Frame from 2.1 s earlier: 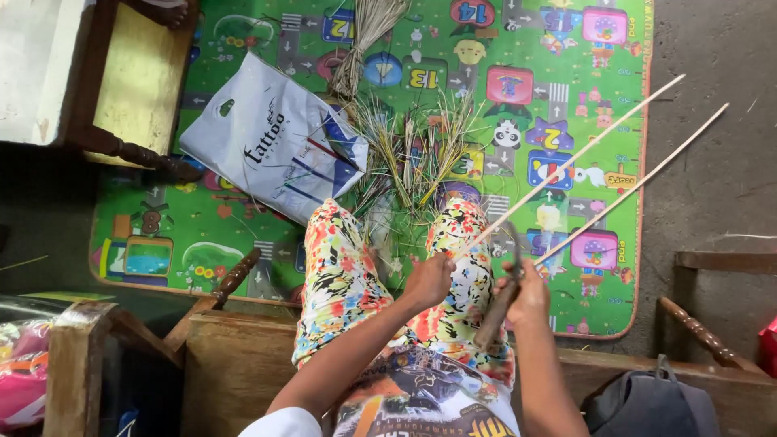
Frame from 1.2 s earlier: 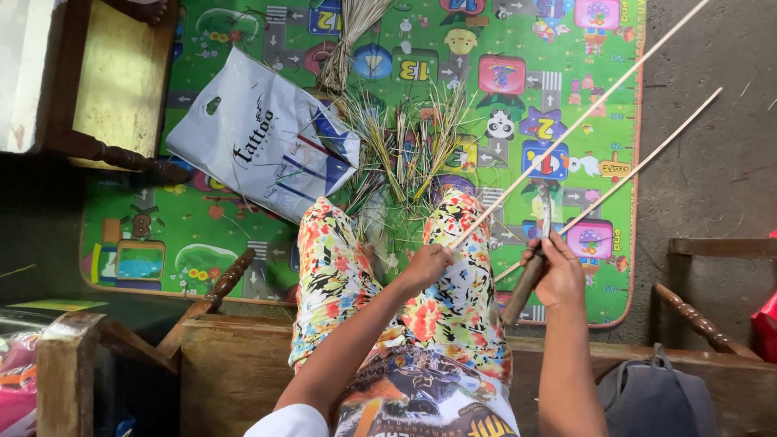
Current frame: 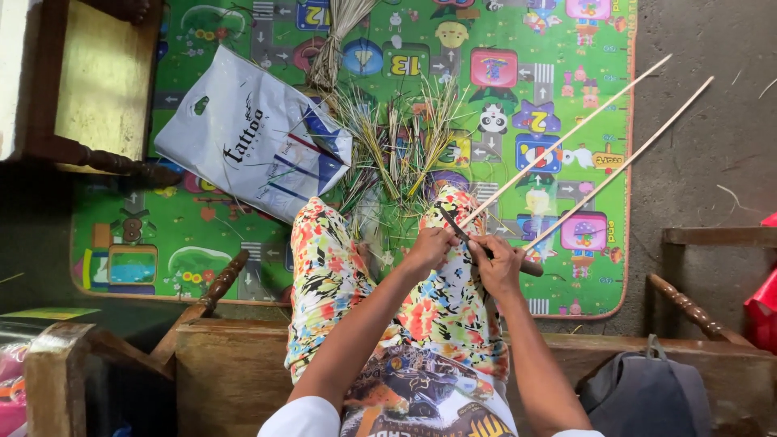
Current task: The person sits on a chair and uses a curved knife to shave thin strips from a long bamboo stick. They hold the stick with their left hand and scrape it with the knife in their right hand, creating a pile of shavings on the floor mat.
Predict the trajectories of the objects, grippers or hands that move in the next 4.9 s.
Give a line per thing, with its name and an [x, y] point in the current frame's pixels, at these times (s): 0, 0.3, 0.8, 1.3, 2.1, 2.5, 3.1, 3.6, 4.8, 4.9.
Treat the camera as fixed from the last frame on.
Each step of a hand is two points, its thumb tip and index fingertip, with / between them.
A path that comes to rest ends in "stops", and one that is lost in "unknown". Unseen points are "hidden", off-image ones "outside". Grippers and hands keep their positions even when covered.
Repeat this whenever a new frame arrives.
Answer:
long bamboo strip: [480, 210] [497, 195] [491, 203] [499, 198] [479, 211] [475, 208] [475, 216] [459, 229] [436, 253] [436, 253]
left hand: [452, 229]/[458, 244] [449, 242]/[452, 255] [463, 245]/[458, 254] [443, 252]/[447, 265] [349, 339]/[346, 362] [364, 331]/[367, 336] [438, 245]/[441, 243] [404, 281]/[408, 281] [449, 245]/[450, 242] [438, 258]/[440, 255]

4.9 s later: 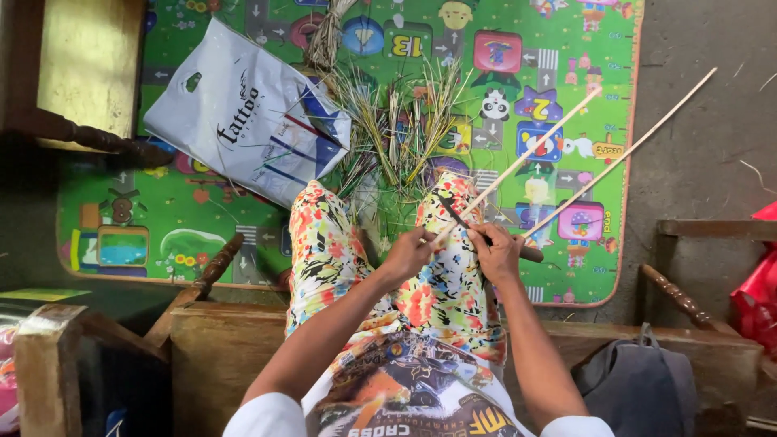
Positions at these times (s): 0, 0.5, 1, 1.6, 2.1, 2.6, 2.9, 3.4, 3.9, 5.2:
long bamboo strip: [433, 243] [390, 286] [335, 336] [303, 300] [416, 259] [427, 237] [443, 226] [439, 235] [416, 257] [413, 261]
curved knife with wooden handle: [484, 237] [489, 237] [496, 236] [530, 222] [494, 237] [490, 237] [479, 237] stops
left hand: [435, 248]/[437, 244] [360, 315]/[364, 320] [268, 396]/[278, 397] [178, 408]/[196, 410] [440, 244]/[440, 241] [361, 294]/[364, 298] [445, 238]/[442, 235] [418, 260]/[419, 260] [373, 304]/[375, 306] [426, 263]/[423, 265]
right hand: [467, 231]/[470, 228] [475, 230]/[474, 228] [483, 227]/[484, 224] [521, 214]/[521, 213] [475, 228]/[482, 227] [473, 228]/[477, 229] [464, 236]/[468, 234] [465, 232]/[467, 231] stops

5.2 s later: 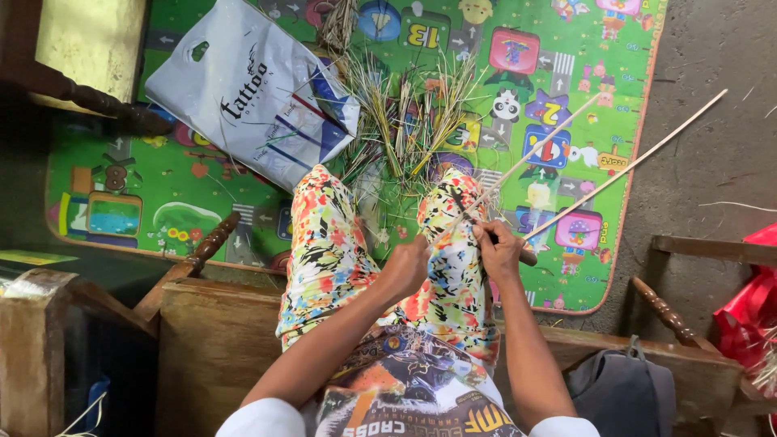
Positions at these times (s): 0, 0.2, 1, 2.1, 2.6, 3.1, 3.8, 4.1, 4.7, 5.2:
long bamboo strip: [419, 256] [409, 264] [398, 267] [340, 325] [319, 355] [369, 333] [375, 295] [418, 262] [436, 251] [486, 246]
curved knife with wooden handle: [489, 234] [492, 233] [489, 234] [496, 230] [507, 227] [531, 245] [570, 214] [525, 245] [499, 259] [527, 254]
left hand: [432, 259]/[428, 261] [411, 276]/[408, 277] [420, 260]/[415, 264] [275, 389]/[279, 391] [234, 424]/[233, 427] [268, 403]/[276, 416] [382, 288]/[378, 299] [455, 232]/[449, 233] [460, 228]/[462, 236] [435, 265]/[441, 280]
right hand: [474, 226]/[476, 229] [479, 225]/[481, 227] [473, 226]/[475, 226] [485, 221]/[486, 221] [503, 221]/[503, 224] [562, 202]/[547, 174] [602, 189]/[590, 194] [519, 221]/[520, 222] [498, 221]/[493, 218] [529, 229]/[533, 217]

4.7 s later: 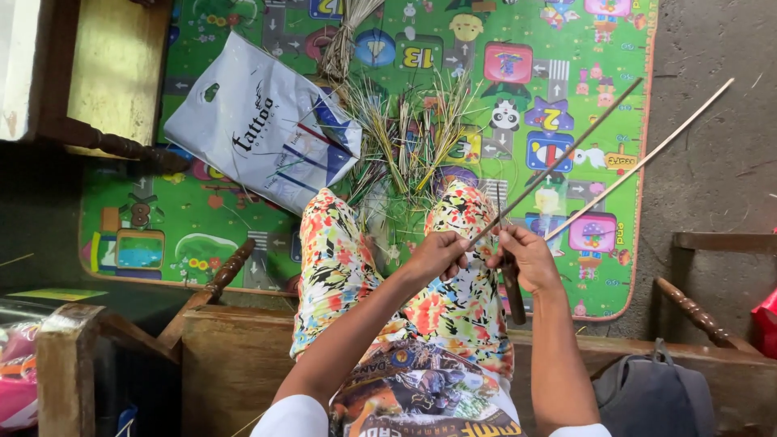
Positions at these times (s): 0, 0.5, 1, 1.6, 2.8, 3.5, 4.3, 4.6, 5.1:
long bamboo strip: [443, 266] [491, 258] [496, 242] [488, 264] [478, 265] [485, 260] [484, 262] [477, 264] [463, 269]
curved knife with wooden handle: [507, 269] [534, 262] [473, 281] [465, 291] [513, 259] [486, 281] [479, 285] [478, 283] [497, 253]
left hand: [464, 242]/[467, 249] [441, 281]/[448, 295] [445, 278]/[448, 281] [438, 296]/[438, 300] [407, 319]/[396, 334] [421, 299]/[431, 313] [400, 326]/[407, 341] [399, 331]/[392, 348] [386, 334]/[373, 358]
right hand: [502, 232]/[497, 229] [533, 238]/[537, 226] [462, 281]/[462, 259] [462, 299]/[457, 277] [508, 260]/[507, 238] [477, 286]/[472, 261] [476, 289]/[471, 267] [477, 286]/[471, 265] [497, 256]/[491, 233]

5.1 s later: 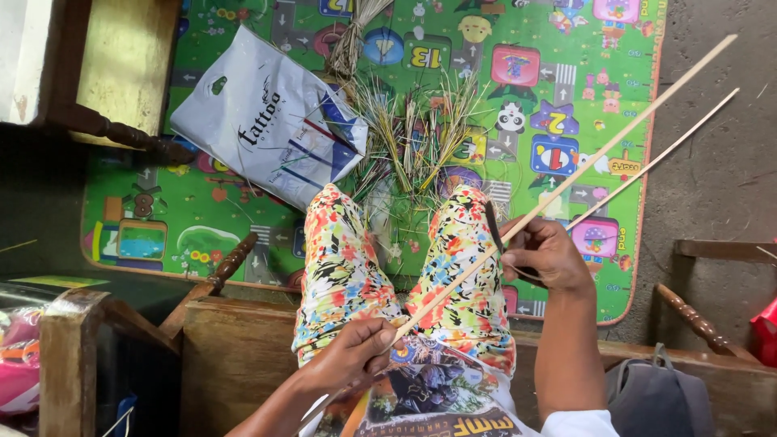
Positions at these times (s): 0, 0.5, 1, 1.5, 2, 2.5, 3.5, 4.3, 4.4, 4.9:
long bamboo strip: [471, 269] [455, 284] [456, 266] [444, 287] [406, 311] [398, 314] [430, 252] [430, 263] [427, 268] [399, 288]
curved knife with wooden handle: [505, 255] [547, 228] [465, 281] [533, 246] [577, 229] [564, 230] [454, 261] [479, 241] [492, 238] [582, 201]
left hand: [392, 332]/[378, 356] [368, 349]/[356, 383] [428, 283]/[437, 287] [397, 316]/[395, 331] [345, 344]/[344, 358] [338, 349]/[336, 365] [423, 263]/[429, 261] [403, 286]/[413, 289] [401, 289]/[406, 298] [346, 327]/[355, 331]
right hand: [505, 258]/[499, 234] [541, 227]/[545, 207] [461, 288]/[456, 263] [528, 248]/[529, 228] [574, 231]/[577, 211] [561, 230]/[561, 209] [446, 265]/[443, 242] [473, 248]/[477, 236] [489, 241]/[486, 224] [577, 183]/[581, 168]

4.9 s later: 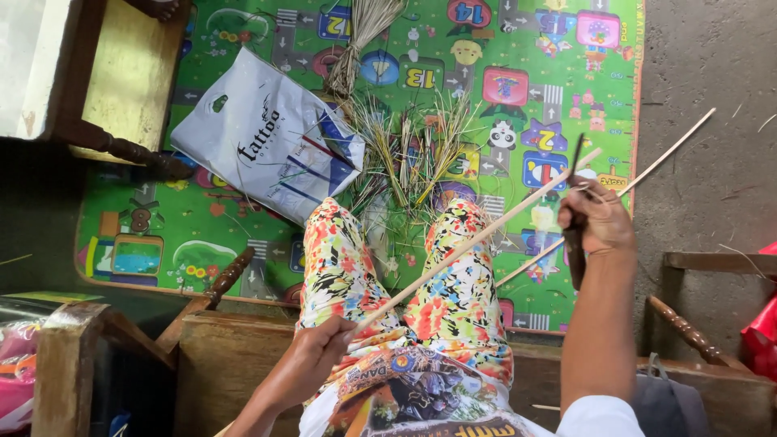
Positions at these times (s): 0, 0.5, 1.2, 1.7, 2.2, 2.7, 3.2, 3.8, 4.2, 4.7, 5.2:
long bamboo strip: [398, 297] [404, 268] [420, 275] [402, 292] [366, 291] [413, 250] [414, 267] [413, 280] [406, 285] [387, 304] [364, 286]
curved knife with wooden handle: [572, 212] [470, 260] [483, 241] [533, 216] [607, 203] [433, 260] [478, 240] [490, 238] [512, 223] [588, 204] [627, 202]
left hand: [347, 336]/[355, 340] [385, 287]/[388, 288] [388, 304]/[391, 299] [352, 336]/[359, 323] [313, 338]/[322, 323] [406, 268]/[415, 257] [387, 289]/[396, 276] [367, 318]/[379, 300] [360, 326]/[366, 308] [337, 342]/[343, 326] [309, 335]/[318, 324]
right hand: [567, 195]/[570, 181] [457, 260]/[452, 238] [475, 242]/[477, 233] [525, 212]/[528, 202] [598, 182]/[606, 173] [423, 262]/[425, 246] [471, 236]/[476, 228] [485, 240]/[483, 228] [505, 225]/[511, 216] [579, 186]/[592, 181] [619, 183]/[630, 173]

